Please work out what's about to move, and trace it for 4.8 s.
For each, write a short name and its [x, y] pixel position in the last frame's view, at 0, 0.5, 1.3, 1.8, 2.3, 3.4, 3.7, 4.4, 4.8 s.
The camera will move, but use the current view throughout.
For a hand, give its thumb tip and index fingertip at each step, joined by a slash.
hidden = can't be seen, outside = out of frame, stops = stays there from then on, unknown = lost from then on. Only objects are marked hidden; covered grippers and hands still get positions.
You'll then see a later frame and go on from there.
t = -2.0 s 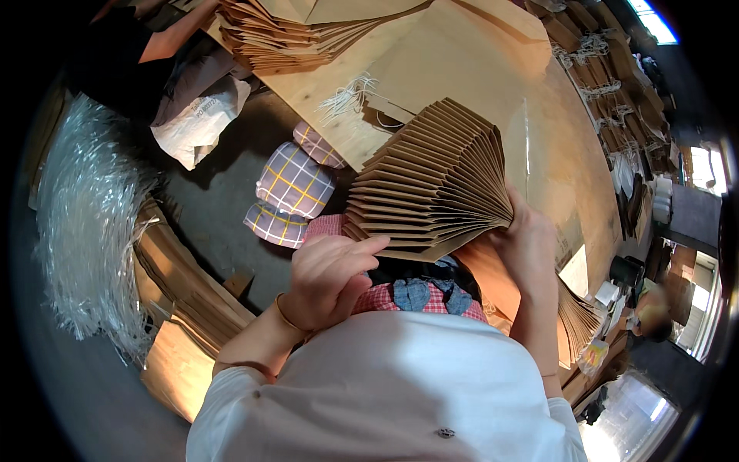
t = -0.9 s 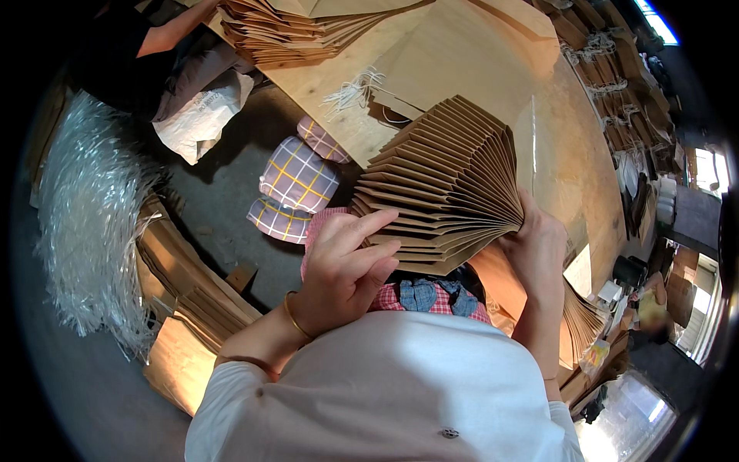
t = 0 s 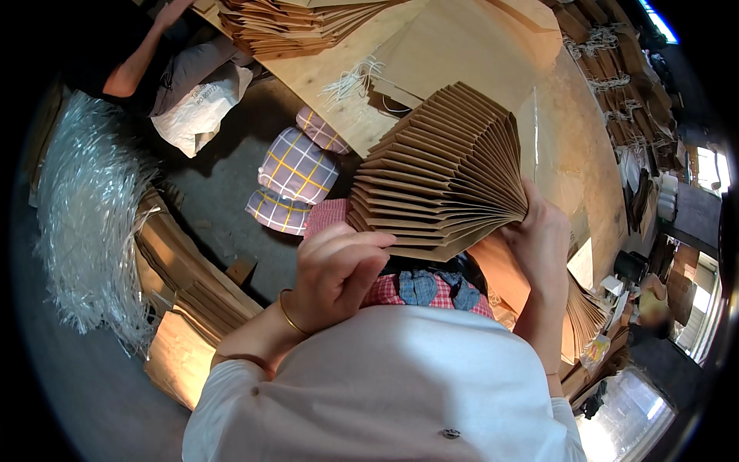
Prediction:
stack of brown paper bags: [450, 182] [449, 183] [454, 182] [457, 180] [462, 181] [469, 185] [470, 188] [470, 192] [481, 214]
left hand: [387, 261]/[382, 254] [385, 259]/[385, 260] [396, 246]/[393, 215] [399, 219]/[397, 209] [408, 194]/[408, 179] [428, 159]/[430, 142] [440, 150]/[437, 138] [455, 128]/[455, 117] [495, 187]/[475, 129]
right hand: [504, 222]/[517, 179] [503, 222]/[516, 175] [500, 220]/[517, 179] [498, 221]/[516, 180] [495, 221]/[516, 176] [492, 221]/[512, 177] [490, 223]/[512, 181] stops

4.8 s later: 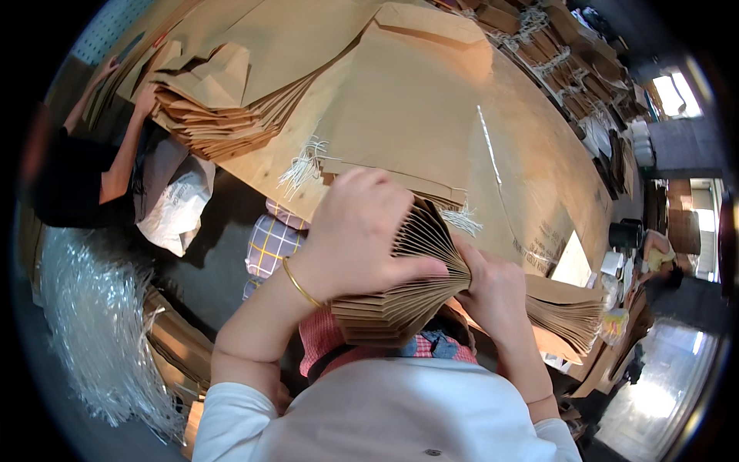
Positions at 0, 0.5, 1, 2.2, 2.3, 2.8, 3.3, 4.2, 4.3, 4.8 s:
stack of brown paper bags: [433, 283] [479, 273] [491, 285] [497, 267] [480, 262] [478, 287] [388, 308] [483, 246] [485, 244] [501, 235]
single brown paper bag: hidden hidden [631, 142] [410, 105] stops
left hand: [433, 266]/[405, 213] [441, 280]/[452, 225] [443, 283]/[442, 281] [444, 276]/[445, 272] [442, 271]/[442, 268] [358, 365]/[364, 360] [349, 310]/[348, 305] [470, 200]/[451, 186] [473, 203]/[454, 190] [451, 247]/[426, 238]
right hand: [449, 284]/[459, 238] [494, 271]/[495, 231] [627, 118]/[617, 112] [484, 193]/[483, 177] [497, 270]/[483, 231] [517, 318]/[504, 292] [510, 436]/[503, 402] [523, 256]/[525, 261] [525, 254]/[527, 259] [517, 244]/[535, 235]

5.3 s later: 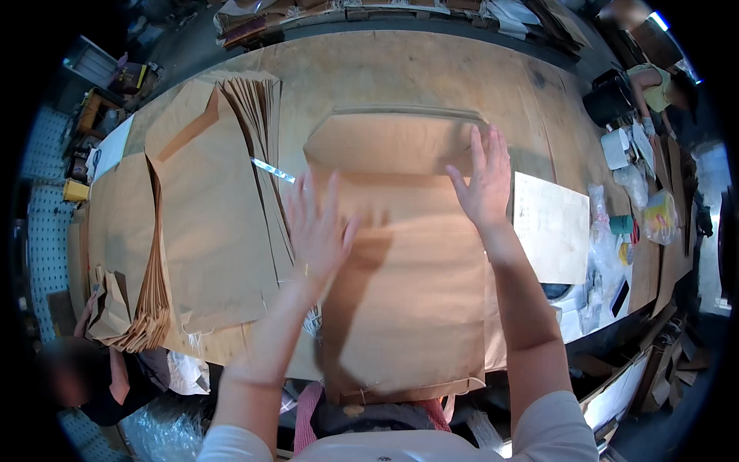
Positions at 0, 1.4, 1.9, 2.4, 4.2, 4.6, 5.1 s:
stack of brown paper bags: [402, 248] [401, 246] [400, 272] [395, 311] [393, 301] [396, 299] [399, 307]
left hand: [357, 219]/[334, 178] [348, 176]/[326, 147] [325, 335]/[318, 339] [308, 369]/[307, 358] [346, 359]/[340, 358] [342, 354]/[338, 354] [360, 400]/[365, 366]
right hand: [454, 161]/[475, 126] [451, 181]/[474, 155] [463, 323]/[478, 313] [402, 396]/[401, 372] [390, 398]/[382, 376] [390, 399]/[382, 375] [387, 393]/[382, 371]

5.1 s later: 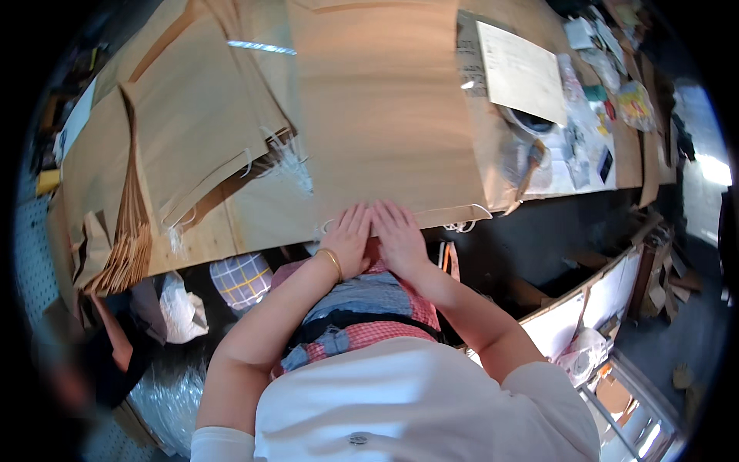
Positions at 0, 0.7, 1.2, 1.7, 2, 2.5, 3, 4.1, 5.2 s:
stack of brown paper bags: [387, 115] [337, 56] stops
stack of brown paper bags: [202, 121] [202, 121] [202, 121] [202, 121] [202, 121] [199, 109] [201, 103] [197, 118] [164, 142]
left hand: [360, 253]/[360, 207] [320, 234]/[296, 215] [248, 291]/[243, 283] [266, 314]/[261, 306] [257, 313]/[252, 306] [160, 186]/[158, 197] [163, 155]/[168, 164] [156, 174]/[157, 175] [185, 185]/[211, 168]
right hand: [389, 239]/[380, 209] [425, 211]/[412, 211] [435, 191]/[421, 194] [346, 259]/[346, 255] [292, 220]/[292, 206] [261, 113]/[282, 105] [255, 124]/[288, 107] [242, 125]/[265, 120] [102, 179]/[102, 139]

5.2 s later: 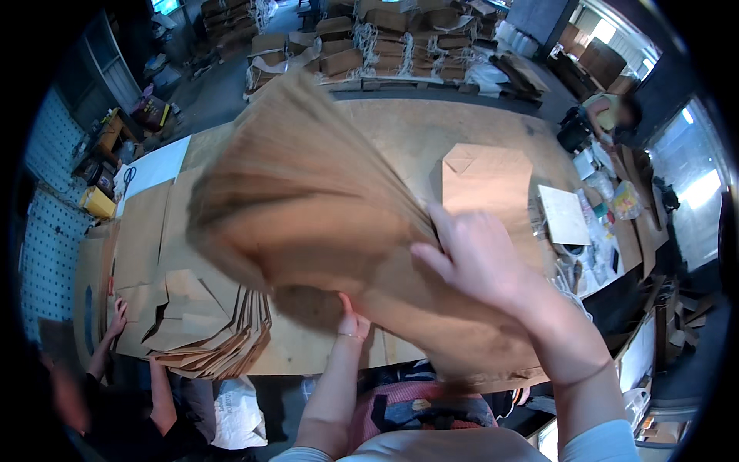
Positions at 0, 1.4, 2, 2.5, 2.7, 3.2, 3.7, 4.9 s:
stack of brown paper bags: [375, 248] [373, 325] [369, 296] [375, 291] [399, 290] [429, 294] [426, 298] [420, 289]
left hand: [336, 294]/[358, 285] [278, 294]/[282, 279] [273, 262]/[271, 249] [338, 274]/[345, 247] [344, 279]/[351, 245] [380, 286]/[385, 251] [385, 286]/[386, 256] [395, 287]/[396, 249]
right hand: [423, 255]/[434, 223] [455, 348]/[460, 331] [453, 322]/[459, 309] [440, 314]/[448, 287] [503, 366]/[566, 340] [511, 368]/[549, 333] [504, 336]/[520, 322] [514, 341]/[504, 316]

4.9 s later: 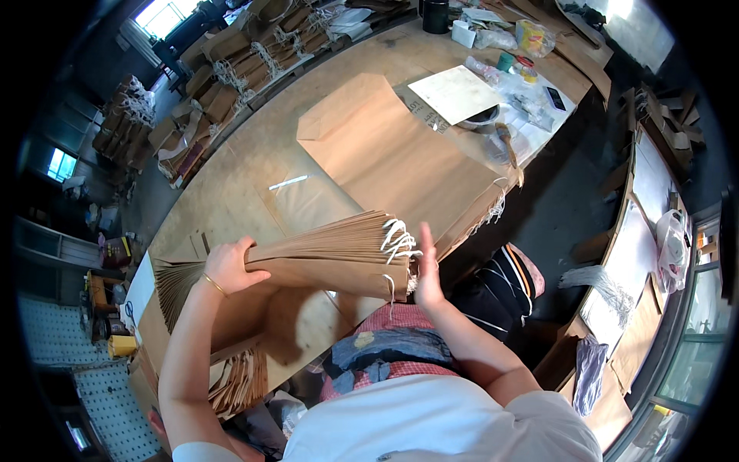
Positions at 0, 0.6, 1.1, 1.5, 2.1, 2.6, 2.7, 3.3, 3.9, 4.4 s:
stack of brown paper bags: [306, 260] [299, 253] [299, 251] [298, 254] [294, 261] stops
left hand: [267, 275]/[254, 248] [266, 267]/[253, 241] [265, 262]/[254, 240] stops
right hand: [420, 253]/[408, 232] [401, 230]/[387, 214] [401, 230]/[380, 224] [398, 241]/[388, 228] [382, 246]/[384, 228] [419, 268]/[412, 254] [423, 271]/[417, 259] [392, 236]/[384, 232] [382, 230]/[379, 225] [407, 243]/[410, 240]

